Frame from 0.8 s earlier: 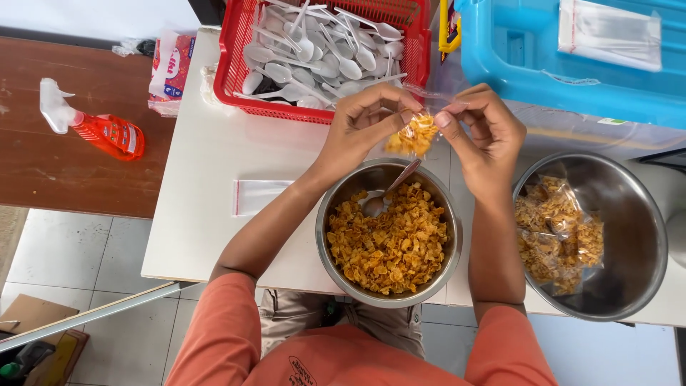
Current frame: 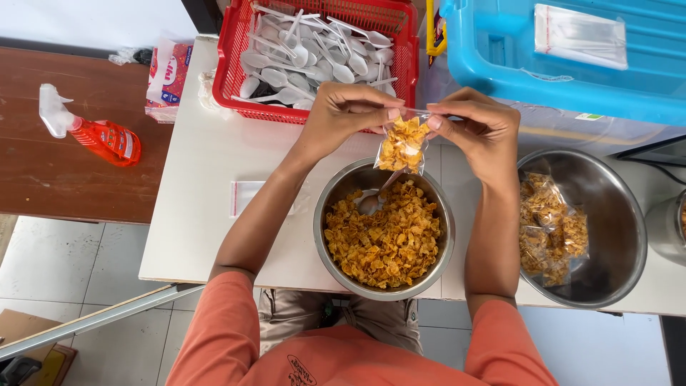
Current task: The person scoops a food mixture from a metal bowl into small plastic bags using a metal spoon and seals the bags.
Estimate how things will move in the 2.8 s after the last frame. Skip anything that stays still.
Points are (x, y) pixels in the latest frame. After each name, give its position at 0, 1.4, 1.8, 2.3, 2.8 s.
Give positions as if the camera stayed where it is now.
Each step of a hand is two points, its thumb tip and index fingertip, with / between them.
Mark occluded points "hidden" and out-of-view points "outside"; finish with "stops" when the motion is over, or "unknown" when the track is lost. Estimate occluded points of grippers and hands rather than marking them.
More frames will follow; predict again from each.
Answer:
small clear plastic bag of yellow flakes: (403, 142) (414, 151) (406, 155) (393, 171) (384, 157)
left hand: (398, 117)/(401, 101) (410, 128)/(416, 106) (412, 125)/(423, 113) (401, 141)/(415, 137) (380, 125)/(396, 114)
right hand: (427, 118)/(429, 106) (442, 122)/(444, 97) (419, 119)/(414, 116) (418, 126)/(412, 132) (453, 107)/(454, 104)

